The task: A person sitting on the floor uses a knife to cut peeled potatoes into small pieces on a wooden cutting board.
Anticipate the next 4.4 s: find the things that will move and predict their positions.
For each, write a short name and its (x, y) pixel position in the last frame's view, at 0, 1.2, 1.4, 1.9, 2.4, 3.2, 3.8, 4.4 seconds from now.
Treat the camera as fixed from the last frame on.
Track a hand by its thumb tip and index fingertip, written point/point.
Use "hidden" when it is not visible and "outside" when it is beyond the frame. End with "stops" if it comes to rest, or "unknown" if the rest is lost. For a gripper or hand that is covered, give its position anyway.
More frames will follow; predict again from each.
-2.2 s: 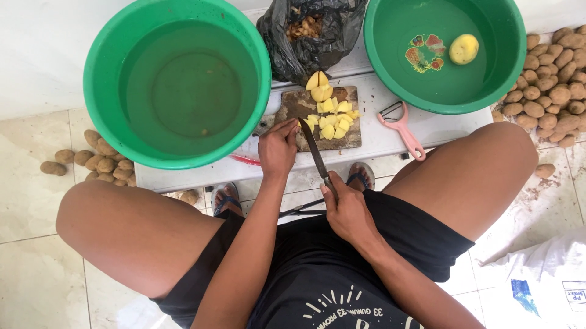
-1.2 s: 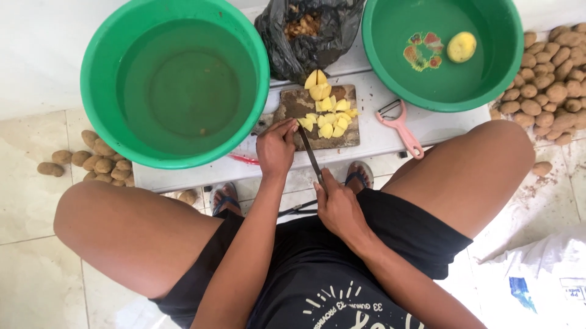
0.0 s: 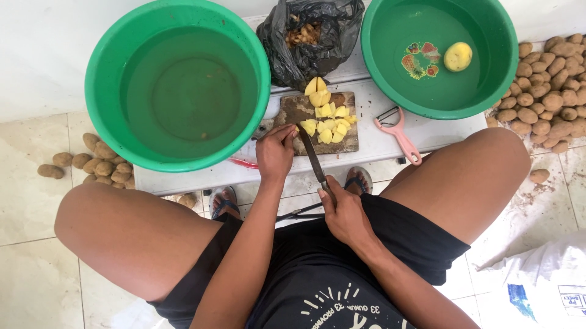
right hand: (325, 190)/(328, 176) (320, 188)/(325, 172) (317, 183)/(322, 169) (319, 191)/(324, 177) (327, 194)/(334, 180) (323, 191)/(329, 177) (314, 186)/(321, 172) (327, 202)/(332, 187)

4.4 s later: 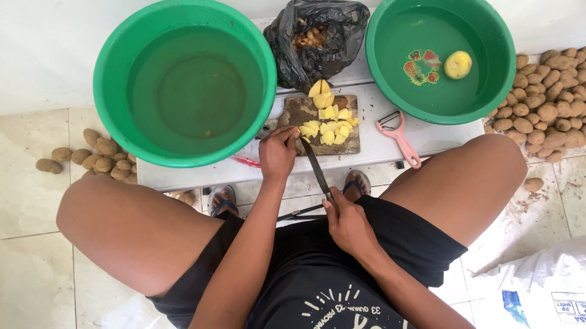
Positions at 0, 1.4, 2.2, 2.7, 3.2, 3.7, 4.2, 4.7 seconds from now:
kitchen knife: (320, 175) (310, 162) (314, 166) (311, 163) (308, 161) (319, 174) (323, 169) (318, 167)
left hand: (297, 135)/(298, 128) (295, 134)/(297, 128) (296, 135)/(296, 129) (295, 135)/(296, 130) (295, 136)/(296, 130) (296, 137)/(294, 129) (292, 144)/(292, 128) (280, 140)/(287, 123)
right hand: (327, 203)/(332, 189) (313, 184)/(319, 170) (320, 192)/(325, 178) (316, 190)/(322, 176) (311, 186)/(318, 172) (325, 201)/(330, 188) (328, 199)/(334, 183) (320, 196)/(327, 179)

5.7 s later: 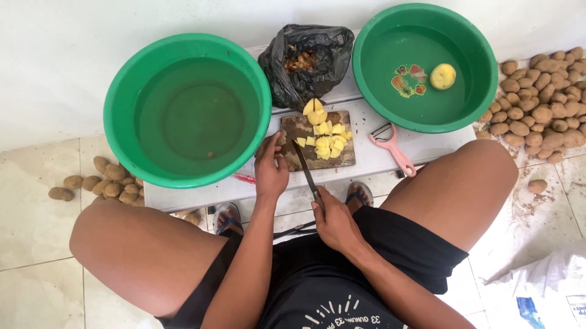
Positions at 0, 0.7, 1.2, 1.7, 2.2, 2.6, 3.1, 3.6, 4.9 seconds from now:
kitchen knife: (309, 176) (327, 171) (351, 159) (342, 160) (330, 166) (327, 165) (317, 168) (316, 169) (312, 166)
peeled potato wedge: (316, 117) (316, 117) (319, 118) (298, 138) (295, 149) stops
left hand: (279, 159)/(279, 132) (303, 131)/(305, 117) (319, 126)/(316, 114) (302, 138)/(298, 131) (290, 147)/(291, 144) (297, 156)/(293, 143) (297, 154)/(296, 146) (298, 152)/(298, 145) (298, 147)/(298, 145)
right hand: (314, 203)/(318, 187) (333, 200)/(333, 184) (351, 191)/(353, 173) (344, 192)/(345, 175) (334, 197)/(336, 181) (333, 196)/(334, 180) (324, 196)/(325, 183) (321, 197)/(324, 183) (318, 194)/(322, 179)

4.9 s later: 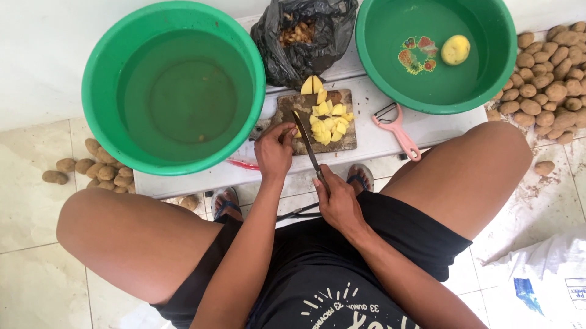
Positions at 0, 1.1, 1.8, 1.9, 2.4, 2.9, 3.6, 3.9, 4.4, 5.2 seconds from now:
kitchen knife: (310, 151) (309, 152) (323, 164) (319, 159) (311, 149) (309, 150) (322, 161) (314, 157) (311, 153) (309, 156)
right hand: (317, 180)/(321, 165) (314, 182)/(320, 167) (328, 189)/(334, 175) (325, 187)/(331, 173) (319, 174)/(324, 159) (316, 177)/(323, 162) (326, 190)/(331, 175) (319, 189)/(325, 173) (316, 187)/(322, 171) (312, 181)/(318, 167)

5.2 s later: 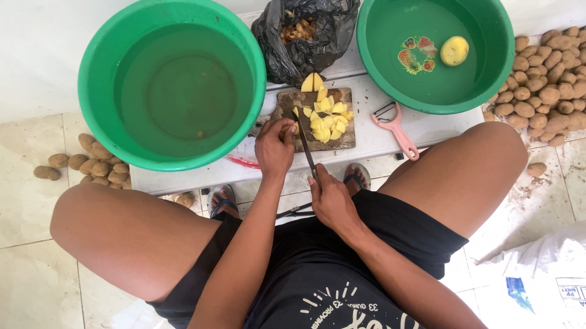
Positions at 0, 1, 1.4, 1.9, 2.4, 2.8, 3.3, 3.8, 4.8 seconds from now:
kitchen knife: (308, 154) (315, 155) (312, 163) (322, 166) (314, 157) (311, 156) (309, 155) (315, 168) (310, 157)
right hand: (310, 179)/(317, 165) (318, 185)/(324, 170) (315, 191)/(322, 176) (327, 195)/(333, 179) (321, 189)/(326, 173) (317, 189)/(324, 172) (312, 185)/(320, 169) (318, 196)/(325, 180) (315, 189)/(322, 172)

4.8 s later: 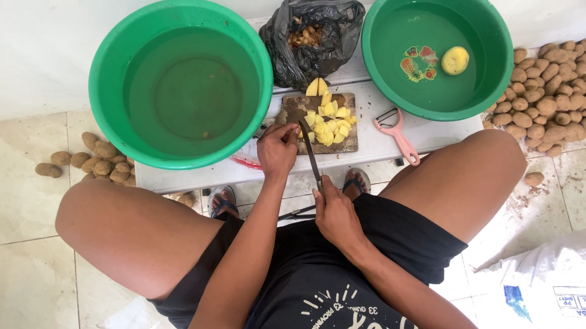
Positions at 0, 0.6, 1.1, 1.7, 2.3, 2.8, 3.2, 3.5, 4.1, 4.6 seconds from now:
kitchen knife: (312, 160) (310, 163) (318, 166) (314, 161) (310, 160) (317, 167) (317, 163) (313, 162) (311, 164) (316, 173)

